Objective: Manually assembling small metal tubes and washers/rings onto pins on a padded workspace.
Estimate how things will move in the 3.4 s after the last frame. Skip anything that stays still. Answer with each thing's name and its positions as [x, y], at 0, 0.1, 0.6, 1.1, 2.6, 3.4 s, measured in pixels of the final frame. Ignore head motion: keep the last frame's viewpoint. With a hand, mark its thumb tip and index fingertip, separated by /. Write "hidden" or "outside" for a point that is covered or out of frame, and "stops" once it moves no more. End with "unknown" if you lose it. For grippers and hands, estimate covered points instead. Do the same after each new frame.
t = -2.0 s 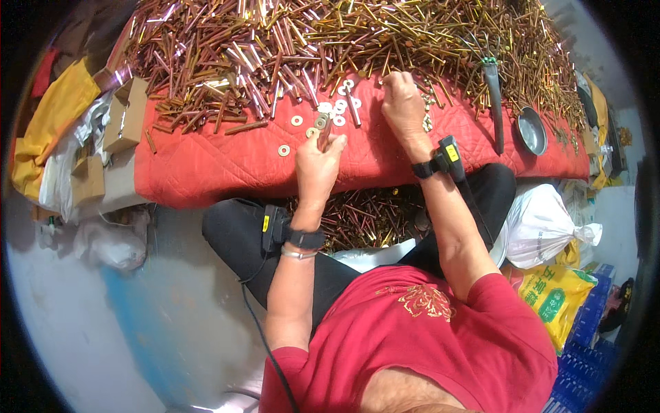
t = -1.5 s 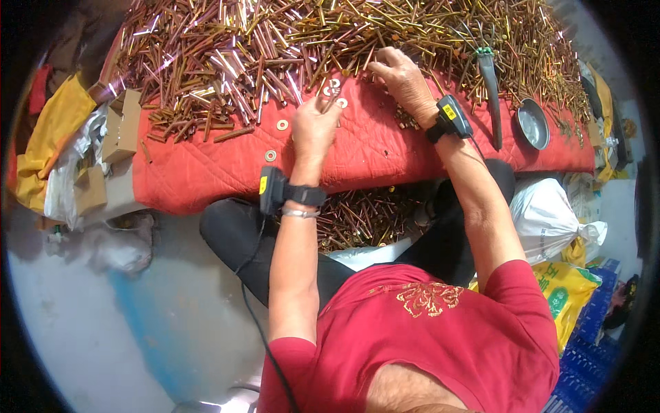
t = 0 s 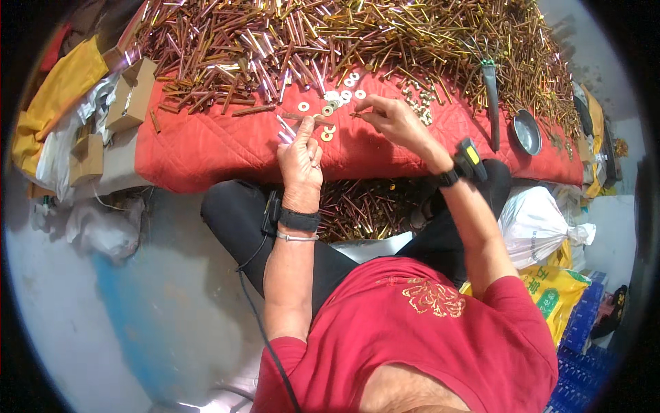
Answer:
copper-colored metal tube: [306, 120] [311, 119] [327, 120] [326, 130] [361, 136] [357, 135]
copper-colored metal tube: [287, 127] [290, 126] [296, 122] hidden [334, 129] [332, 127]
copper-colored metal tube: [285, 137] [288, 136] [293, 133] hidden [325, 139] [321, 137]
brass threaded pin: [360, 114] [355, 123] [350, 125] [328, 106] [372, 125] [366, 126]
left hand: [309, 118]/[312, 118] [311, 117]/[314, 117] [318, 116]/[321, 118] [318, 121]/[324, 122] [356, 137]/[354, 145] [350, 133]/[351, 144]
right hand: [365, 119]/[358, 112] [361, 126]/[352, 119] [356, 127]/[351, 118] [400, 96]/[399, 90] [377, 110]/[370, 116] [375, 113]/[371, 84]

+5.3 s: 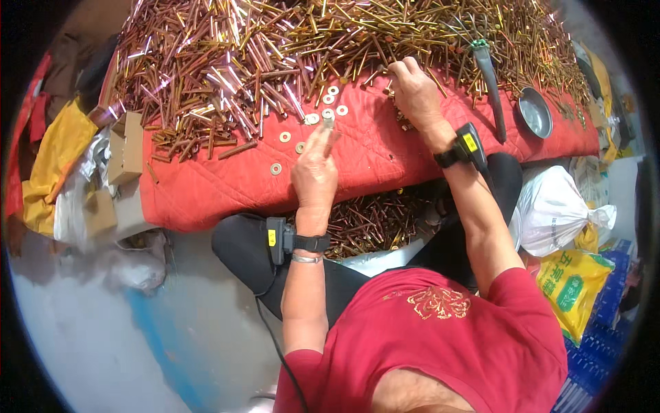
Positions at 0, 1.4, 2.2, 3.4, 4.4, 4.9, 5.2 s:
copper-colored metal tube: [329, 140] [299, 156] [310, 157] [321, 159] [344, 162] stops
brass threaded pin: [394, 64] [356, 138] [329, 163] [324, 140] [352, 151] stops
left hand: [326, 153]/[330, 129] [293, 154]/[298, 146] [308, 156]/[308, 148] [316, 154]/[331, 159] [336, 164]/[346, 178] stops
right hand: [396, 80]/[397, 72] [367, 136]/[359, 132] [323, 140]/[319, 129] [373, 100]/[363, 94] [354, 137]/[341, 103] [347, 146]/[335, 118] [350, 145]/[340, 118]

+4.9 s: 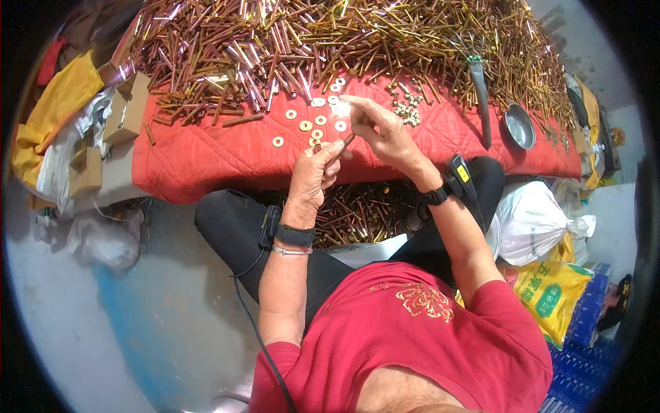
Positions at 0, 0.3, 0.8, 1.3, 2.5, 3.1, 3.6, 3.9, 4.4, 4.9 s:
copper-colored metal tube: hidden hidden hidden hidden hidden [294, 139] [296, 146] [307, 137] [312, 133] [351, 162]
brass threaded pin: hidden hidden hidden hidden [421, 79] [367, 116] [363, 134] [362, 131] [364, 125] [367, 164]
flat metal washer: [340, 126] [340, 126] [340, 126] [340, 126] [340, 126] [340, 126] [351, 133] [358, 133] [361, 126] [378, 164]
left hand: [338, 142]/[345, 155] [336, 141]/[344, 154] [336, 140]/[345, 153] [337, 144]/[344, 156] [345, 131]/[351, 111] [300, 125]/[308, 128] [292, 132]/[297, 126] [300, 131]/[303, 127] [306, 129]/[315, 124] [355, 167]/[359, 165]
right hand: [353, 124]/[346, 97] [354, 126]/[348, 101] [353, 129]/[351, 97] [351, 125]/[348, 98] [422, 90]/[422, 86] [380, 118]/[379, 111] [372, 138]/[369, 134] [368, 128]/[371, 128] [371, 133]/[365, 126] [382, 157]/[370, 151]

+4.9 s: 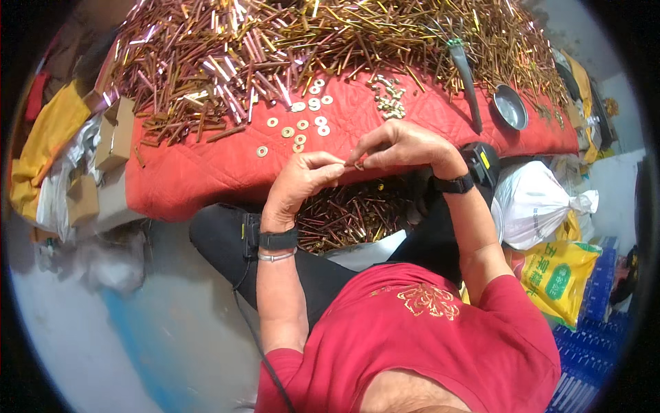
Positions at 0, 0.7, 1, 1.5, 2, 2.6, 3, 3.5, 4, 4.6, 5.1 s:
copper-colored metal tube: [336, 165] [299, 149] [307, 142] [323, 143] [333, 145] [329, 144] [330, 146] [326, 149] [325, 149] [321, 191] hidden
brass threaded pin: [352, 165] [291, 125] [309, 126] [329, 134] [342, 136] [334, 137] [336, 139] [332, 143] [331, 143] [345, 192] hidden
flat metal washer: [359, 165] [310, 167] hidden hidden hidden hidden hidden hidden hidden hidden hidden
left hand: [340, 170]/[344, 167] [290, 135]/[304, 134] [299, 135]/[310, 131] [317, 143]/[317, 143] [325, 147]/[327, 150] [320, 145]/[322, 147] [322, 146]/[324, 149] [319, 146]/[323, 148] [319, 149]/[323, 149] [313, 147]/[317, 149] [250, 109]/[229, 116]
right hand: [365, 156]/[353, 152] [373, 109]/[366, 103] [376, 106]/[375, 102] [336, 129]/[330, 122] [344, 125]/[331, 102] [336, 124]/[328, 96] [336, 129]/[331, 97] [339, 132]/[332, 100] [336, 124]/[334, 93] [347, 104]/[345, 92] [345, 82]/[348, 79]

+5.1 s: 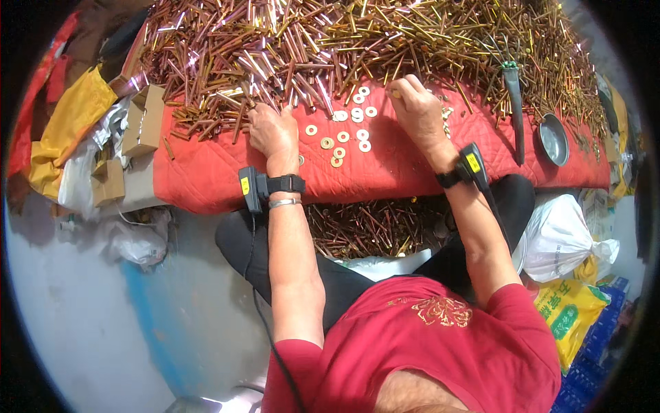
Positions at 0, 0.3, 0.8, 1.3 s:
bunch of copper-colored metal tubes: [266, 105] [267, 101] [271, 110] [307, 136]
brass threaded pin: [396, 94] [399, 114] [369, 144] [365, 142]
left hand: [289, 108]/[265, 113] [280, 109]/[264, 111] [275, 114]/[284, 115] [311, 144]/[323, 137]
right hand: [393, 93]/[396, 91] [409, 121]/[411, 112] [383, 147]/[377, 144] [379, 143]/[369, 136]

